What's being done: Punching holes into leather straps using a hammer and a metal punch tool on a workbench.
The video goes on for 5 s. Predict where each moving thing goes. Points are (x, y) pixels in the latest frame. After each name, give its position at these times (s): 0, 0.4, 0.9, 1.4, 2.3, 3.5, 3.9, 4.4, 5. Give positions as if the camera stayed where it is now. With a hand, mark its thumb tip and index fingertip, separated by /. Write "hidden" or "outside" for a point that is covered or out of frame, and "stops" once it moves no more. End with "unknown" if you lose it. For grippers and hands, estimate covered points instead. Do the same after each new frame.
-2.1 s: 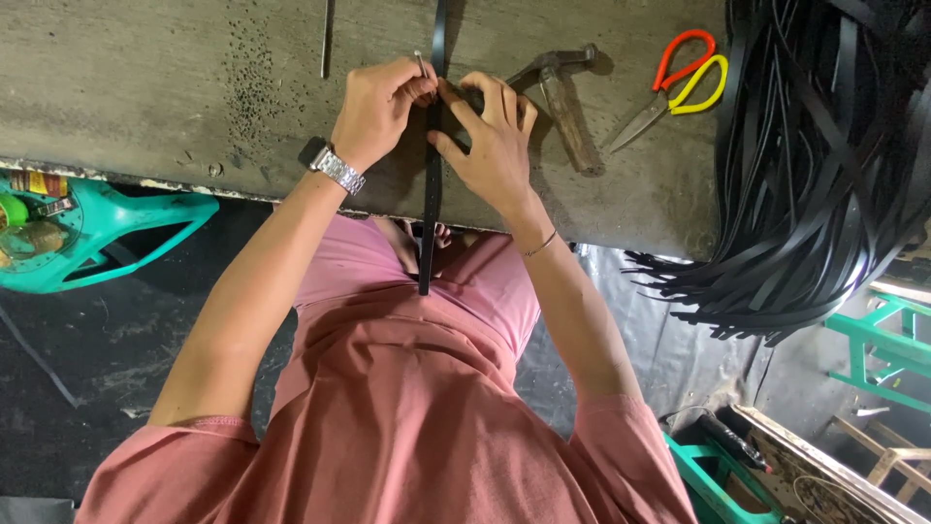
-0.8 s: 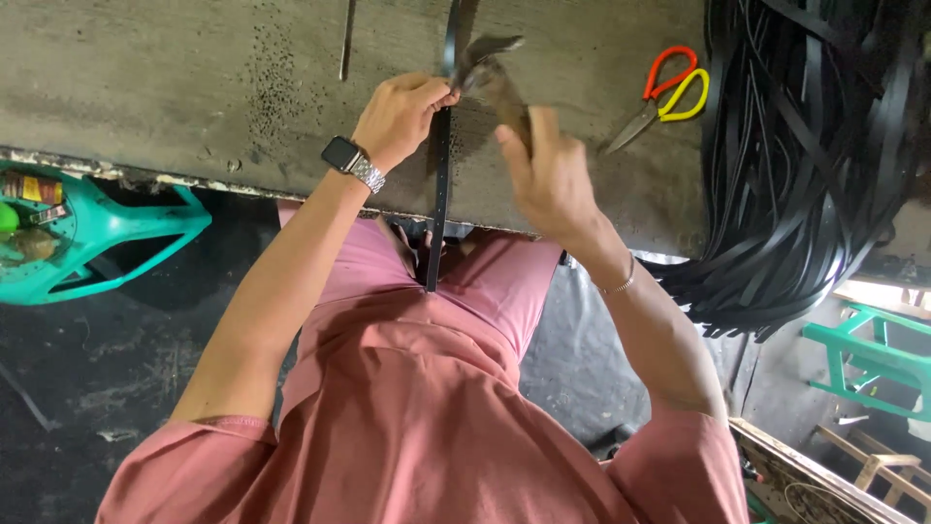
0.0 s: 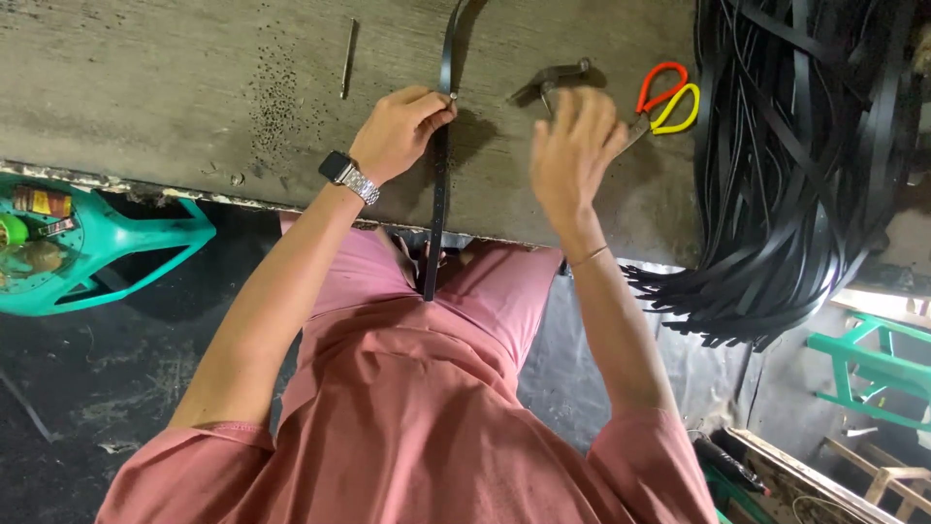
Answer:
wooden-handled hammer: (554, 96) (562, 114) (562, 114) (562, 114) (562, 116) (570, 65) (560, 85) stops
thin metal punch: (451, 99) (443, 102) (425, 70) (433, 72) (448, 86) (452, 86) (453, 85) (415, 62) (398, 67)
black leather strap with holes: (442, 131) (443, 131) (442, 119) (443, 117) (441, 118) (441, 119) (443, 109) (445, 84) (443, 94)
left hand: (447, 112)/(448, 115) (441, 106)/(444, 111) (436, 75)/(436, 81) (439, 80)/(445, 85) (433, 100)/(451, 98) (448, 95)/(451, 97) (448, 98)/(451, 98) (422, 62)/(418, 77) (405, 70)/(410, 69)
right hand: (541, 122)/(558, 97) (441, 135)/(451, 119) (437, 134)/(450, 101) (439, 135)/(454, 105) (556, 132)/(576, 129) (558, 89)/(579, 91) (453, 122)/(460, 96) (465, 100)/(457, 74) (461, 108)/(453, 85)

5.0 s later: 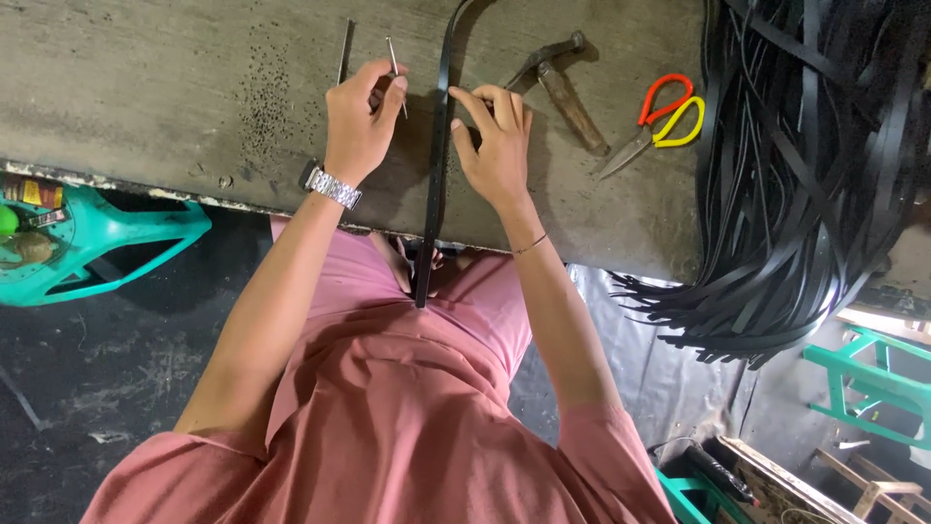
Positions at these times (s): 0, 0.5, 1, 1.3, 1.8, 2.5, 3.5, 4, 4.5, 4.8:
thin metal punch: (396, 74) (398, 74) (400, 80) (400, 82) (402, 82) (405, 83) (405, 81) (408, 85) (413, 99) (427, 99)
black leather strap with holes: (442, 102) (442, 101) (443, 110) (440, 110) (442, 128) (446, 127) (451, 91) (447, 94) (443, 105) (446, 110)
left hand: (403, 79)/(409, 76) (406, 83)/(410, 81) (410, 85)/(411, 85) (409, 88)/(411, 87) (410, 90)/(413, 89) (413, 89)/(414, 89) (412, 87)/(414, 88) (413, 91)/(413, 85) (423, 107)/(421, 108) (436, 108)/(433, 109)
right hand: (460, 118)/(453, 94) (465, 132)/(441, 110) (427, 166)/(446, 115) (428, 167)/(436, 122) (429, 191)/(435, 148) (428, 200)/(439, 152) (433, 167)/(449, 105) (431, 171)/(439, 111) (420, 191)/(438, 112) (420, 191)/(461, 98)

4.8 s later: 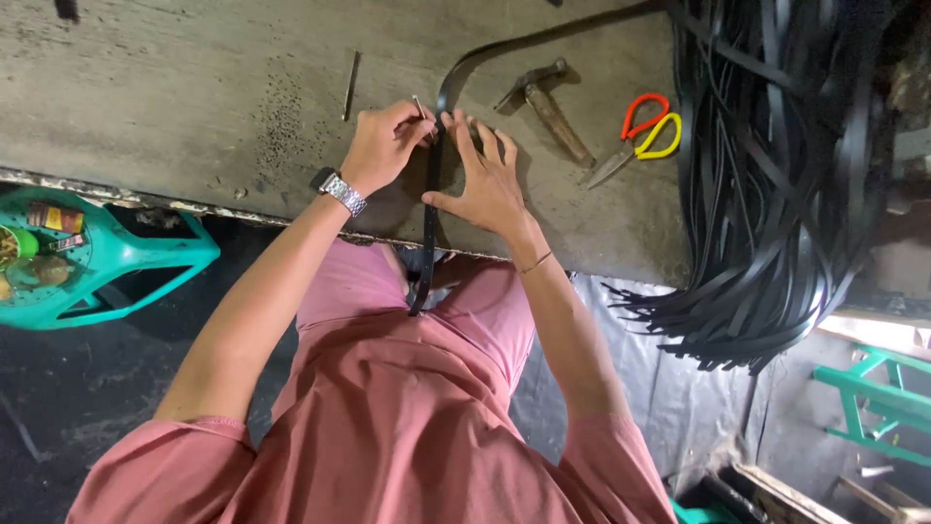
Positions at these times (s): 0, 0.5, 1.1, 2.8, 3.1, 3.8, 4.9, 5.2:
wooden-handled hammer: (550, 115) (550, 115) (550, 115) (543, 125) (467, 169) (530, 122) (553, 106) (543, 126)
thin metal punch: (422, 112) (424, 113) (428, 117) (446, 129) stops
black leather strap with holes: (439, 122) (437, 116) (438, 117) (435, 149) (436, 173) (430, 149) (433, 139) (436, 128)
left hand: (430, 120)/(428, 122) (433, 119)/(433, 118) (437, 121)/(436, 122) (441, 134)/(442, 134) (430, 131)/(434, 138) (441, 138)/(439, 141) (436, 130)/(436, 135) (440, 137)/(441, 131)
right hand: (417, 197)/(453, 112) (420, 191)/(456, 110) (417, 195)/(457, 107) (543, 166)/(555, 172) (474, 186)/(497, 209) (530, 157)/(524, 168) (545, 130)/(565, 144) (495, 142)/(501, 116)

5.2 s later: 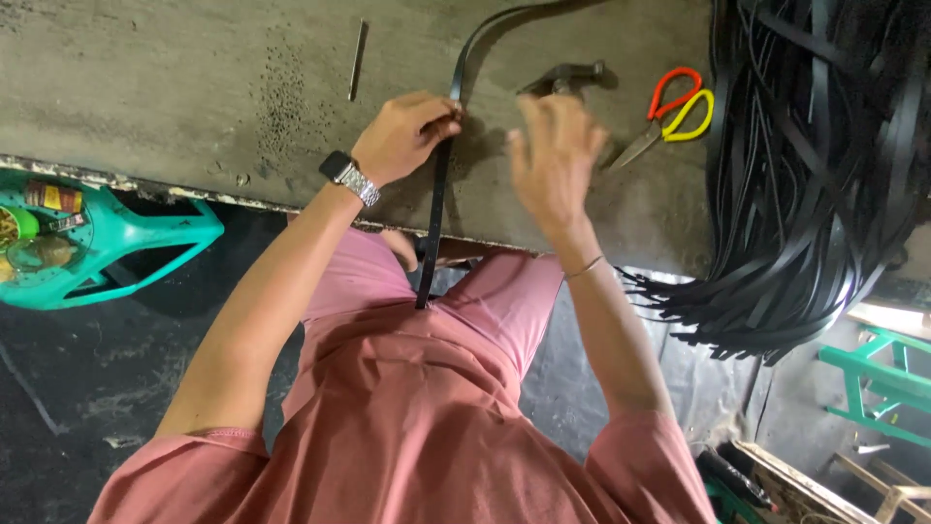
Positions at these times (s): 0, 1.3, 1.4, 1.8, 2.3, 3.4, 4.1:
thin metal punch: (457, 114) (327, 58) stops
black leather strap with holes: (452, 114) (453, 89) (453, 89) (451, 105) (474, 153) (334, 103) outside
left hand: (457, 124)/(459, 117) (323, 72)/(324, 70) (322, 72)/(324, 71) (409, 153)/(412, 154) (453, 199)/(456, 206) outside outside
right hand: (516, 129)/(523, 101) (475, 125)/(470, 113) (473, 126)/(470, 114) (467, 137)/(459, 119) (467, 189)/(456, 171) (582, 193)/(582, 203) outside

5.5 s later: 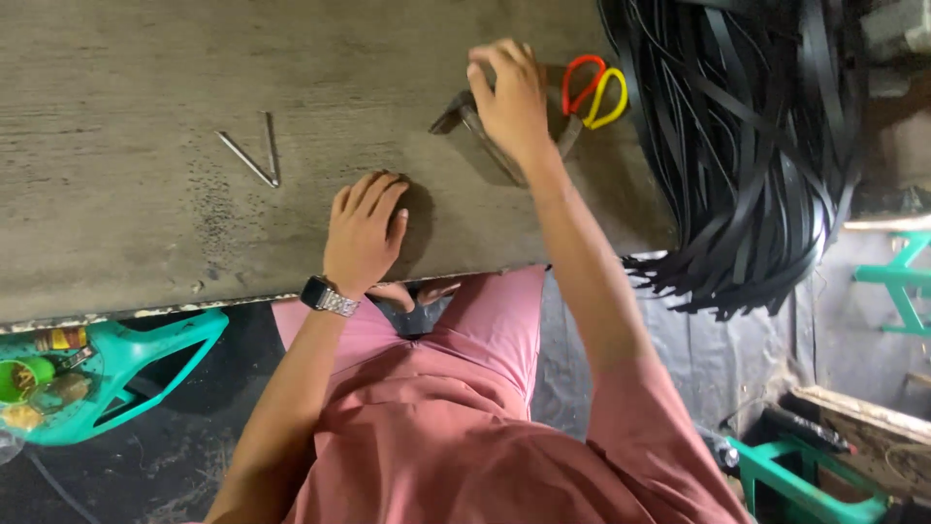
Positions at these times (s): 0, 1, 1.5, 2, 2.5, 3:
left hand: (402, 208)/(406, 186) (396, 190)/(398, 174) (396, 189)/(397, 173) (399, 193)/(400, 176) (408, 206)/(415, 190) (591, 280)/(603, 260)
right hand: (475, 66)/(473, 59) outside outside outside (572, 212)/(564, 206) (697, 323)/(697, 307)

